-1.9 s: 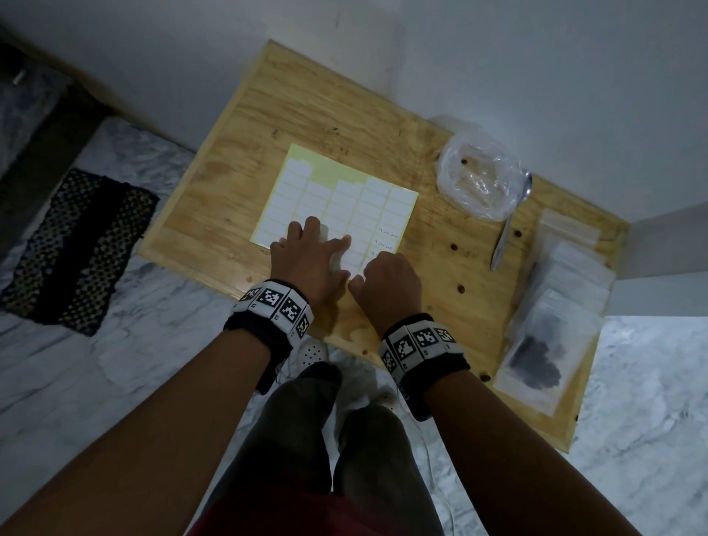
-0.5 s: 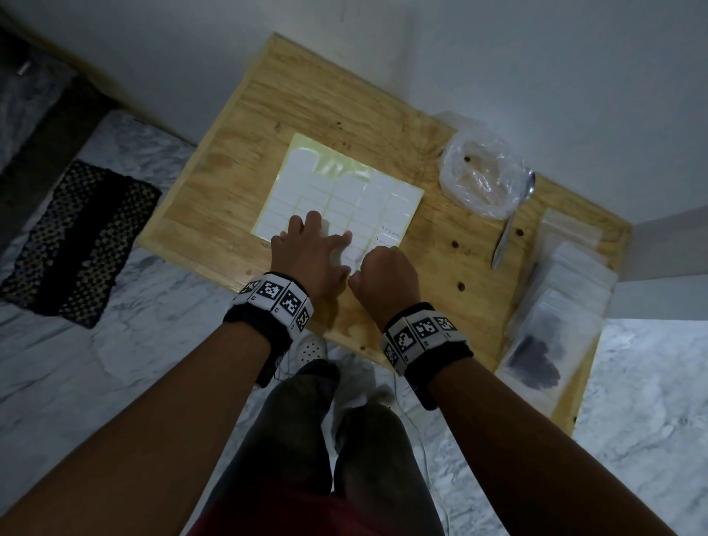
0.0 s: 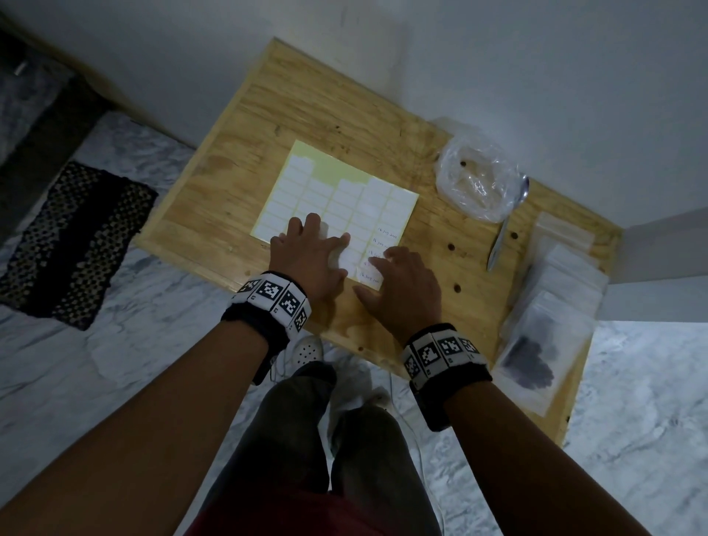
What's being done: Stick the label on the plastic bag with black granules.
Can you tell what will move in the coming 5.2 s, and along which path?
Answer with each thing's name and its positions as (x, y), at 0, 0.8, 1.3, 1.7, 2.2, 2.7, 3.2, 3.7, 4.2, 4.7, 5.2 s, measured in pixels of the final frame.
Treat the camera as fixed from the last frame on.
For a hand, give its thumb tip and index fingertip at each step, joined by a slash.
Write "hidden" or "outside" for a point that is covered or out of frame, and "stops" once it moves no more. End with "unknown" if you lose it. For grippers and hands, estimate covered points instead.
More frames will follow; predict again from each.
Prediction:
yellow sheet of white labels: (335, 211) (337, 210) (330, 202) (325, 203) (328, 195) (326, 189) (325, 206) (316, 203) stops
small white label: (371, 277) (372, 270) (369, 268) (367, 263) (364, 261) (362, 259) (376, 268) (407, 260) (440, 279) (543, 356) (571, 391)
left hand: (347, 270)/(344, 235) (352, 262)/(337, 237) (347, 256)/(354, 279) (352, 259)/(358, 275) (356, 257)/(362, 271) (353, 257)/(360, 271) (342, 257)/(346, 275) (376, 239)/(366, 270) (434, 269)/(432, 288) (533, 335)/(524, 331) (519, 355)/(519, 375)
right hand: (355, 287)/(375, 261) (380, 249)/(385, 269) (384, 243)/(381, 251) (367, 264)/(368, 260) (368, 260)/(363, 267) (370, 256)/(363, 264) (383, 251)/(378, 271) (412, 260)/(415, 264) (445, 282)/(450, 266) (564, 360)/(553, 358) (586, 396)/(575, 406)

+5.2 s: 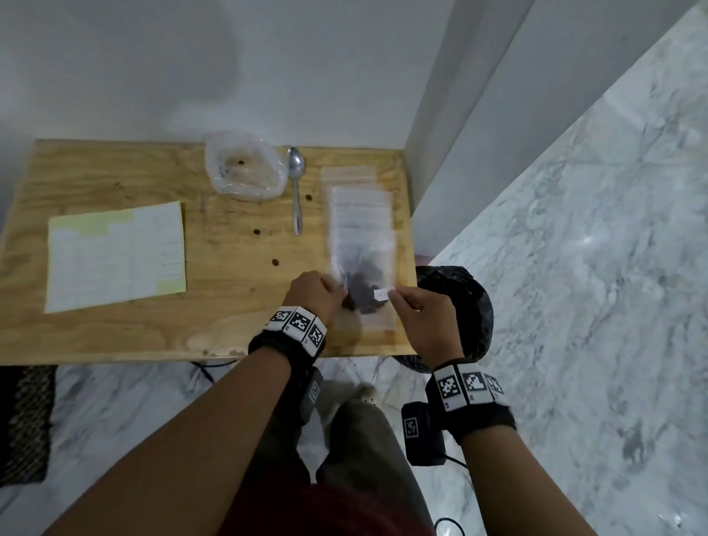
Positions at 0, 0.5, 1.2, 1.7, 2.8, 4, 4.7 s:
plastic bag with black granules: (364, 279) (364, 267) (316, 234) (291, 237) (208, 225) (167, 219) (167, 219)
small white label: (382, 295) (380, 290) (328, 269) (296, 276) (225, 252) (200, 247) (200, 247)
left hand: (341, 288)/(335, 304) (339, 274)/(338, 281) (316, 272)/(298, 257) (282, 274)/(271, 256) (157, 284)/(134, 261) (144, 288)/(127, 264) (124, 282)/(111, 268)
right hand: (392, 292)/(391, 305) (389, 289)/(388, 282) (323, 264)/(328, 268) (299, 268)/(336, 264) (232, 247)/(245, 256) (169, 268)/(181, 264) (168, 263)/(167, 280)

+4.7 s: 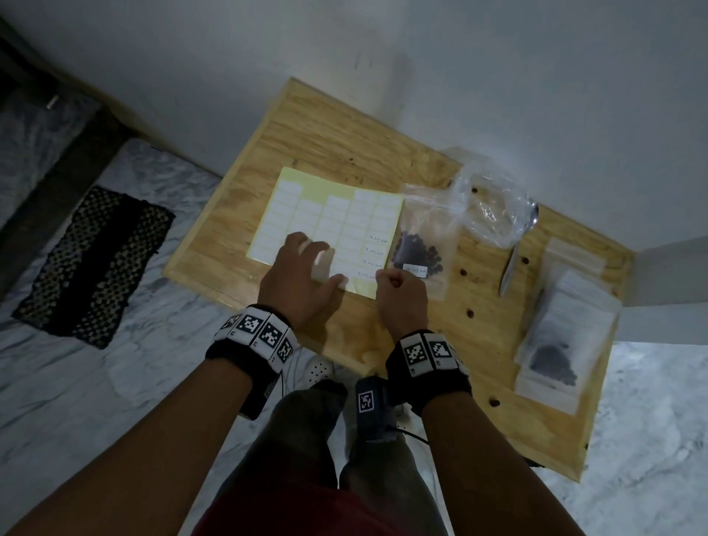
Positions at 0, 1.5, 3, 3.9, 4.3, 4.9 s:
yellow sheet of white labels: (326, 231) (323, 223) (318, 222) (308, 217) (303, 219) (303, 219)
small white label: (366, 275) (353, 274) (348, 274) (409, 277) (450, 301) (571, 381)
left hand: (342, 275)/(327, 250) (345, 278)/(351, 288) (336, 277)/(334, 300) (380, 259)/(370, 298) (439, 292)/(439, 312) (538, 360)/(527, 367)
right hand: (380, 271)/(371, 287) (349, 275)/(347, 274) (351, 270)/(351, 275) (417, 274)/(413, 279) (443, 309)/(451, 290) (593, 391)/(587, 392)

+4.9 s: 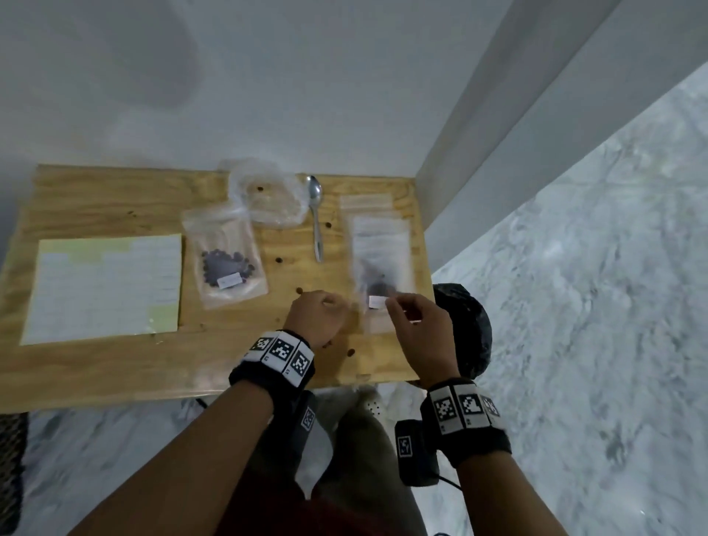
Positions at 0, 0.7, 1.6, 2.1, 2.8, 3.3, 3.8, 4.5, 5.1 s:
plastic bag with black granules: (383, 280) (387, 273) (365, 275) (355, 279) (281, 271) (218, 249) (194, 252) stops
small white label: (377, 302) (385, 301) (370, 303) (362, 306) (284, 308) (231, 284) (202, 288) (209, 287) (209, 287)
left hand: (348, 299)/(347, 309) (376, 291)/(378, 301) (346, 298)/(342, 306) (344, 301)/(340, 307) (265, 305)/(257, 300) (212, 281)/(196, 272) (121, 314)/(95, 300) (115, 342)/(83, 327) (111, 346)/(88, 331)
right hand: (390, 300)/(389, 303) (394, 294)/(398, 299) (378, 298)/(383, 304) (365, 302)/(384, 297) (297, 298)/(309, 300) (240, 277)/(250, 278) (174, 287)/(182, 276) (146, 300)/(166, 298) (157, 308)/(160, 326)

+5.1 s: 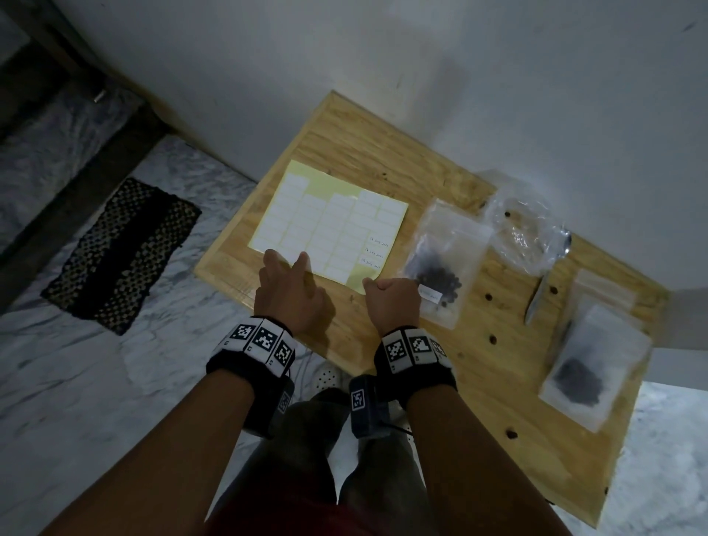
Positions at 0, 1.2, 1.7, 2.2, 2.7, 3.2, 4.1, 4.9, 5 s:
small white label: (371, 263) (379, 269) (376, 264) (380, 264) (408, 262) (443, 281) (567, 385) (599, 400) (593, 399)
left hand: (319, 290)/(304, 262) (367, 279)/(371, 308) (369, 268)/(376, 288) (374, 263)/(347, 296) (378, 255)/(370, 290) (367, 267)/(364, 305) (573, 382)/(569, 397) (565, 372)/(555, 374) (574, 375)/(566, 379)
right hand: (369, 280)/(376, 305) (379, 268)/(378, 269) (382, 266)/(379, 263) (378, 270)/(382, 258) (421, 253)/(411, 254) (458, 273)/(461, 277) (589, 395)/(588, 384) (619, 407)/(604, 406) (612, 404)/(597, 406)

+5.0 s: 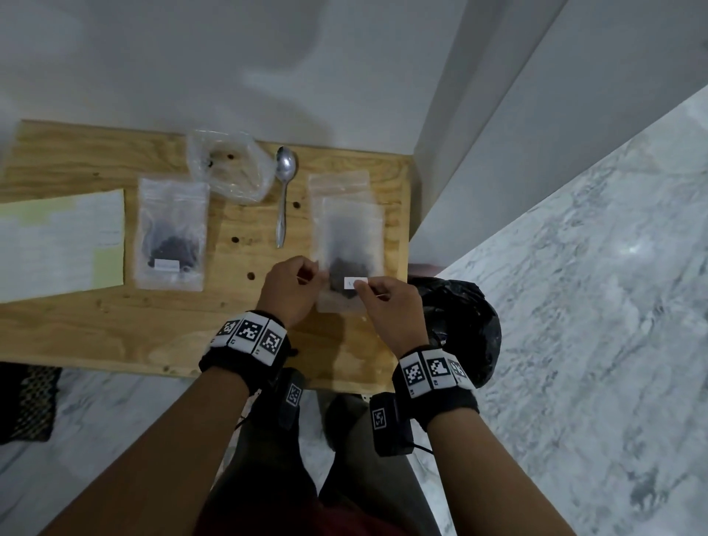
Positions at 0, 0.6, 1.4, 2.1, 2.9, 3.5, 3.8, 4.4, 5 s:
yellow sheet of white labels: (58, 244) (58, 244) (58, 244) (58, 244) (58, 244) (65, 239) (49, 234) (27, 230) (20, 240)
plastic bag with black granules: (350, 254) (334, 255) (299, 258) (174, 257) (145, 234) (153, 231) stops
small white label: (354, 283) (342, 286) (292, 295) (157, 289) (147, 279) (139, 272) (139, 272) (139, 272) hidden
left hand: (323, 270)/(320, 278) (313, 273)/(307, 281) (280, 298)/(256, 295) (119, 272)/(127, 277) (54, 281)/(16, 263) (38, 267)/(1, 278) (45, 277)/(3, 277) (27, 263)/(33, 279) (32, 267)/(58, 287)
right hand: (359, 279)/(358, 288) (338, 279)/(343, 288) (304, 285)/(333, 283) (187, 268)/(190, 278) (93, 264)/(110, 250) (93, 267)/(120, 244) (62, 249)/(114, 250) (69, 242)/(60, 249) (75, 265)/(92, 259)

